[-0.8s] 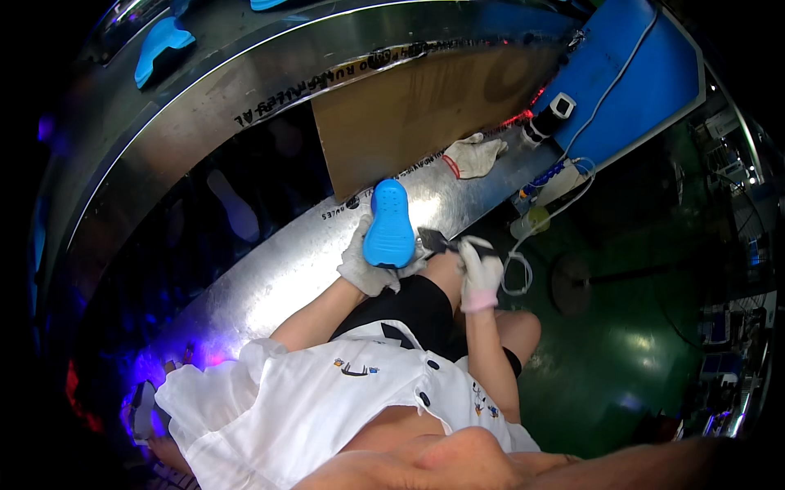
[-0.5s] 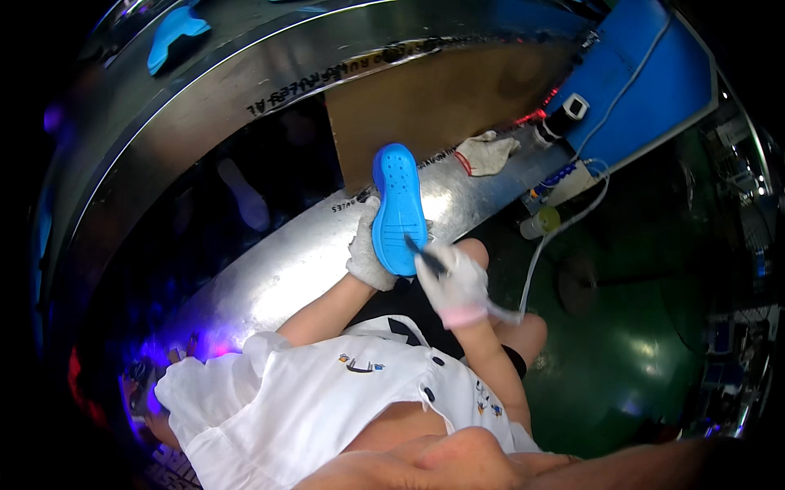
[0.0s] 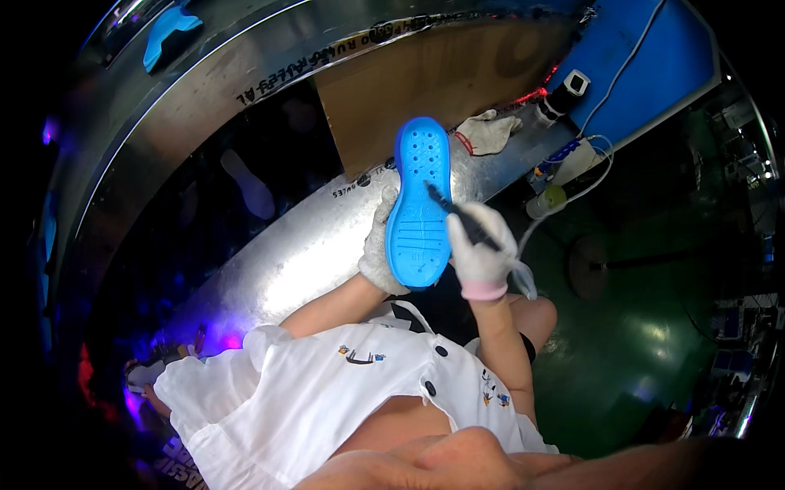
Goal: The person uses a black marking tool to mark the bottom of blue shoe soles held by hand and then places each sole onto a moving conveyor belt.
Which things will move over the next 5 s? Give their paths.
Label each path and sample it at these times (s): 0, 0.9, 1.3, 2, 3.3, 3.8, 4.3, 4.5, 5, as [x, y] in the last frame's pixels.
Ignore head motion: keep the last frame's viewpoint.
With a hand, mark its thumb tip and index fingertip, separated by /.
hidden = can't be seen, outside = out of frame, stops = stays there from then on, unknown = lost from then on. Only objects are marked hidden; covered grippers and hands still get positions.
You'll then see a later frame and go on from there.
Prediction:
blue shoe sole: [420, 203] [443, 197] [450, 219] [442, 213] [493, 196] [154, 29] [221, 2] stops
black brush-tipped marking tool with hose: [466, 222] [438, 254] [421, 286] [448, 264] [434, 239] [509, 248] [468, 237] [471, 239] [510, 223]
blue shoe sole: hidden hidden hidden hidden hidden [46, 225] [46, 225] [49, 205] [367, 168]
left hand: [383, 191]/[435, 197] [409, 167]/[440, 176] [421, 190]/[447, 185] [413, 195]/[443, 187] [455, 202]/[469, 209] unknown
right hand: [451, 218]/[456, 211] [429, 263]/[432, 246] [420, 292]/[413, 275] [439, 273]/[440, 256] [422, 233]/[429, 217] [494, 247]/[506, 224] [459, 245]/[466, 224] [460, 245]/[468, 225] [504, 222]/[509, 212]

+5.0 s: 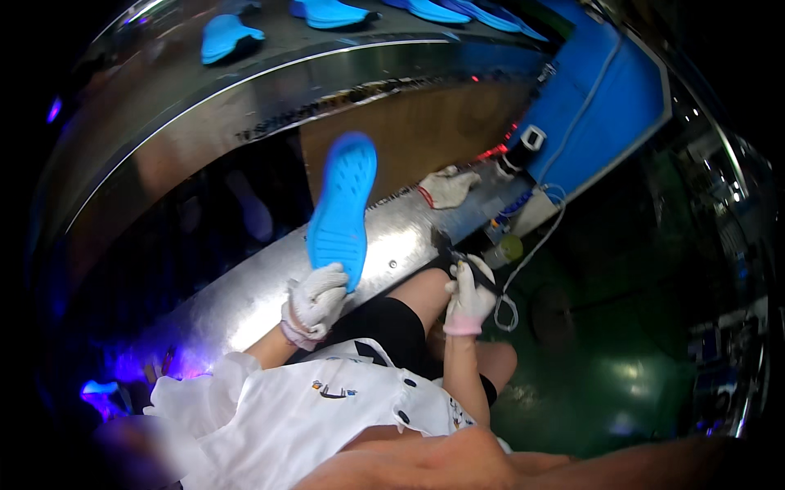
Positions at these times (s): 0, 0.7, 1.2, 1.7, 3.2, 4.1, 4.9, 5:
black brush-tipped marking tool with hose: [469, 266] [455, 269] [453, 261] [414, 283] [438, 273] [418, 285] [403, 303] [400, 305]
blue shoe sole: [342, 211] [403, 222] [407, 223] [413, 244] [417, 229] [433, 262] [412, 248] [412, 250]
left hand: [341, 304]/[340, 292] [348, 225]/[395, 244] [374, 224]/[411, 235] [378, 247]/[414, 254] [345, 233]/[418, 241] [396, 229]/[409, 249] [383, 206]/[399, 226] [384, 206]/[398, 227]
right hand: [462, 264]/[467, 257] [466, 269]/[461, 266] [462, 256]/[457, 256] [403, 279]/[411, 275] [418, 274]/[428, 262] [402, 296]/[406, 280] [405, 304]/[402, 290] [404, 307]/[401, 293]

